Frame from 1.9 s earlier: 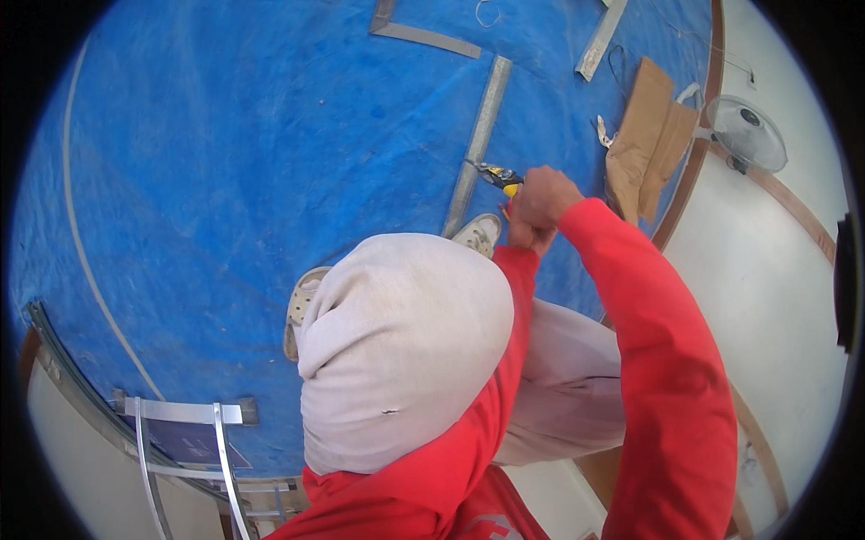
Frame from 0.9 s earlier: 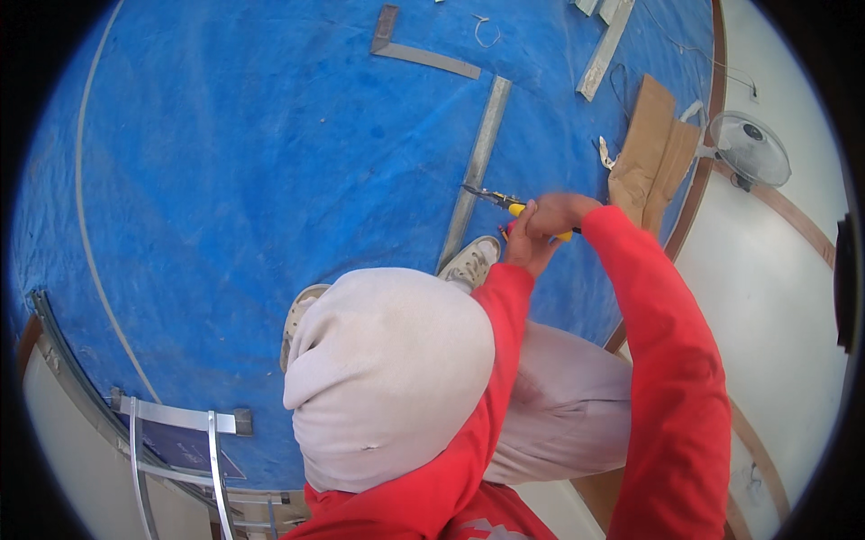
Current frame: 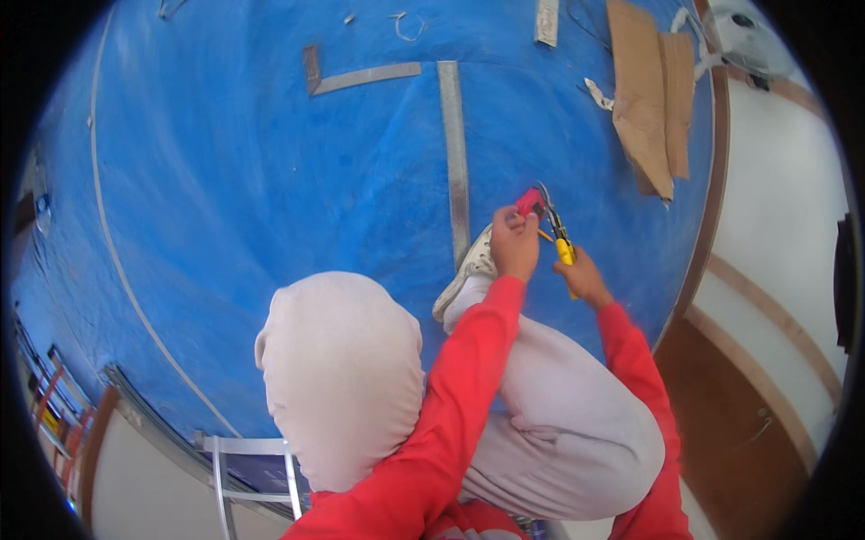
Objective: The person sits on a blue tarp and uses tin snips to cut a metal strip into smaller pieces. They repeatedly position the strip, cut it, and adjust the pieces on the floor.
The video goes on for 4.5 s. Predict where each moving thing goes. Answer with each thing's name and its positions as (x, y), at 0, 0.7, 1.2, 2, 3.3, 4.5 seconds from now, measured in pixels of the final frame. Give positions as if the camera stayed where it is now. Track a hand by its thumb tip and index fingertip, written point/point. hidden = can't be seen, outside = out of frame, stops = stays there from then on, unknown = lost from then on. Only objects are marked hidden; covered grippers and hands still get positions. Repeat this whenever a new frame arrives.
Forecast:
yellow-handled tin snips: (561, 236) (575, 222) (584, 213) (514, 205) (486, 138) (504, 183)
long galvanized metal strip: (458, 202) (458, 202) (456, 211) (421, 199) (409, 180) (423, 201)
left hand: (538, 210)/(518, 204) (501, 123)/(477, 121) (458, 226)/(437, 222) (428, 234)/(420, 233) (423, 226)/(410, 226) (477, 185)/(473, 195)
right hand: (553, 265)/(567, 249) (520, 369)/(534, 364) (578, 241)/(590, 215) (539, 225)/(525, 191) (507, 161)/(503, 128) (537, 203)/(514, 174)

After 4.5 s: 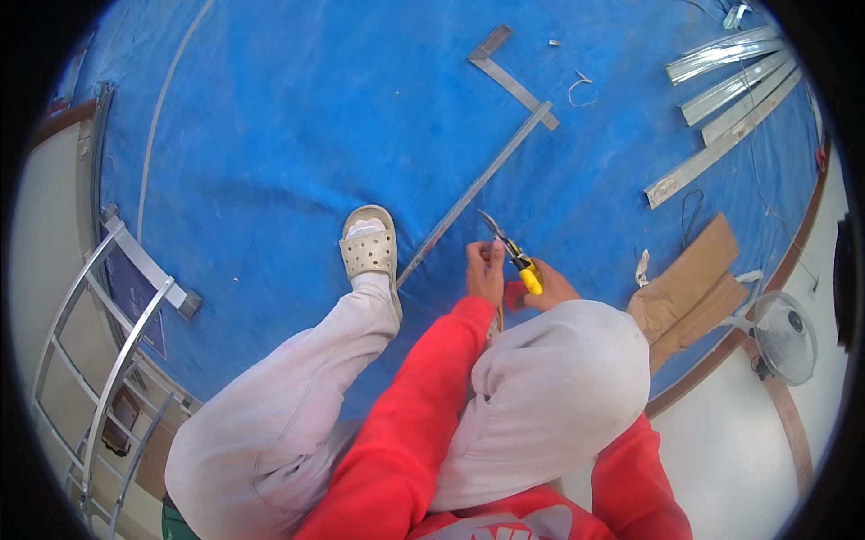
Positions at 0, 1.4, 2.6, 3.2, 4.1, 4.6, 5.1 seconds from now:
yellow-handled tin snips: (519, 259) (512, 241) stops
left hand: (502, 242)/(489, 245) (537, 248)/(524, 240) (549, 258)/(535, 238) (548, 259)/(535, 238) stops
right hand: (527, 297)/(530, 260) (514, 276)/(515, 248) (523, 276)/(519, 249) stops

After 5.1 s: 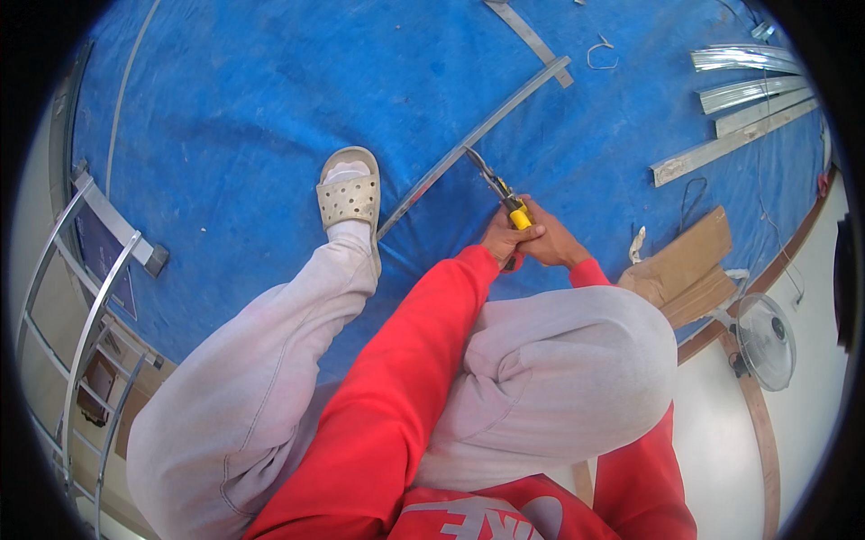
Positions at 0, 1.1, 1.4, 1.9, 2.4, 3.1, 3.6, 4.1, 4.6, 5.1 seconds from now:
left hand: (540, 228)/(529, 199) (540, 229)/(530, 205) (539, 227)/(529, 202) (545, 227)/(536, 195) (545, 227)/(536, 200) (550, 220)/(539, 210) (550, 216)/(540, 191) (551, 217)/(545, 201) (553, 218)/(548, 202) (554, 206)/(550, 206)
right hand: (516, 240)/(513, 201) (512, 238)/(513, 201) (511, 235)/(513, 205) (512, 237)/(513, 215) (512, 233)/(514, 217) (517, 226)/(516, 211) (522, 226)/(519, 211) (526, 239)/(521, 211) (527, 225)/(529, 210) (526, 224)/(527, 206)

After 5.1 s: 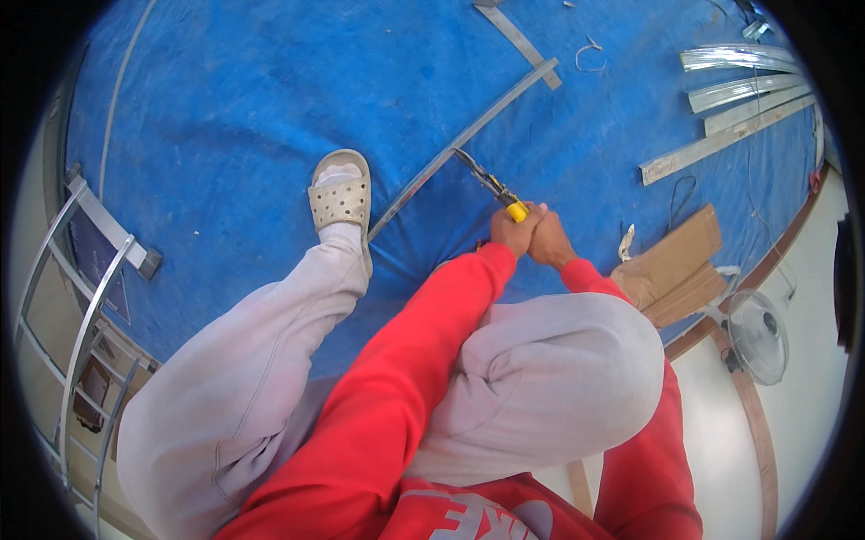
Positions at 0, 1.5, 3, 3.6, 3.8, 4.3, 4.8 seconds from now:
right hand: (515, 223)/(517, 206) (508, 236)/(515, 203) (506, 220)/(511, 206) (506, 238)/(503, 218) (510, 235)/(507, 216) (514, 223)/(520, 207) (506, 223)/(512, 203)

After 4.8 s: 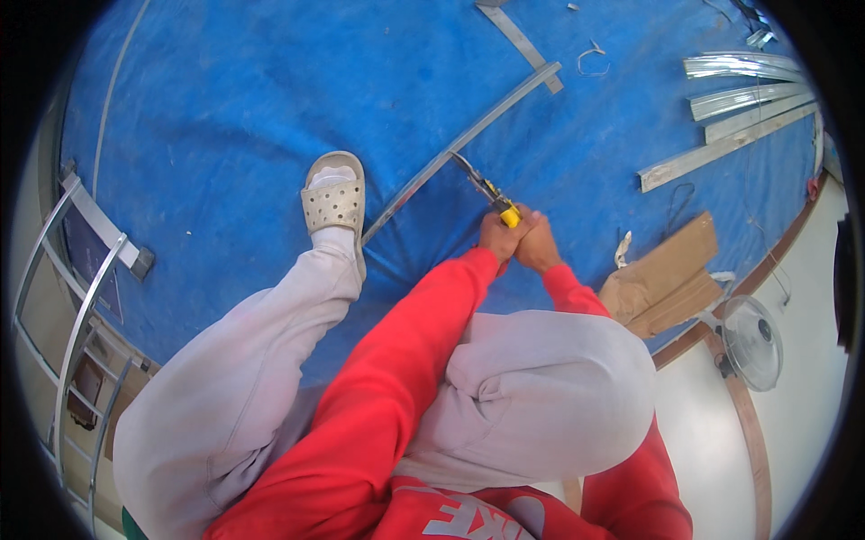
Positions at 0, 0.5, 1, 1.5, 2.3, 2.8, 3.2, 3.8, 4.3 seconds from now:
yellow-handled tin snips: (497, 201) (494, 201) (501, 204) (495, 205) (495, 203) (497, 203) (526, 218) (508, 211) (496, 211)
left hand: (535, 212)/(528, 214) (536, 217)/(531, 214) (533, 236)/(516, 216) (529, 231)/(513, 215) (529, 226)/(515, 208) (534, 228)/(507, 209) (539, 257)/(527, 234) (534, 247)/(519, 213) (533, 242)/(519, 214)
right hand: (502, 228)/(509, 208) (504, 233)/(508, 214) (505, 247)/(500, 225) (504, 239)/(506, 215) (505, 231)/(508, 202) (507, 237)/(502, 218) (523, 251)/(526, 241) (507, 243)/(511, 223) (503, 249)/(506, 216)

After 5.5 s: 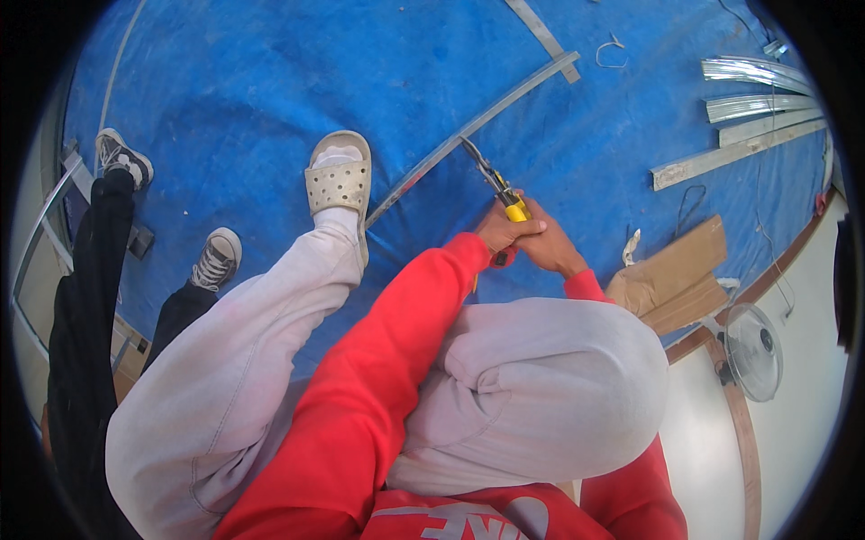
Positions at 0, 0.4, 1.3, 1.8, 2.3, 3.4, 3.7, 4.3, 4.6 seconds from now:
left hand: (542, 223)/(522, 193) (544, 223)/(526, 196) (544, 212)/(541, 199) (543, 217)/(536, 198) (550, 219)/(544, 198) (544, 218)/(538, 189) stops
right hand: (511, 235)/(513, 201) (511, 238)/(513, 200) (517, 227)/(522, 199) (516, 229)/(517, 197) (518, 220)/(522, 196) (515, 220)/(523, 202) (516, 217)/(524, 201) (518, 210)/(525, 196) (515, 217)/(526, 200)

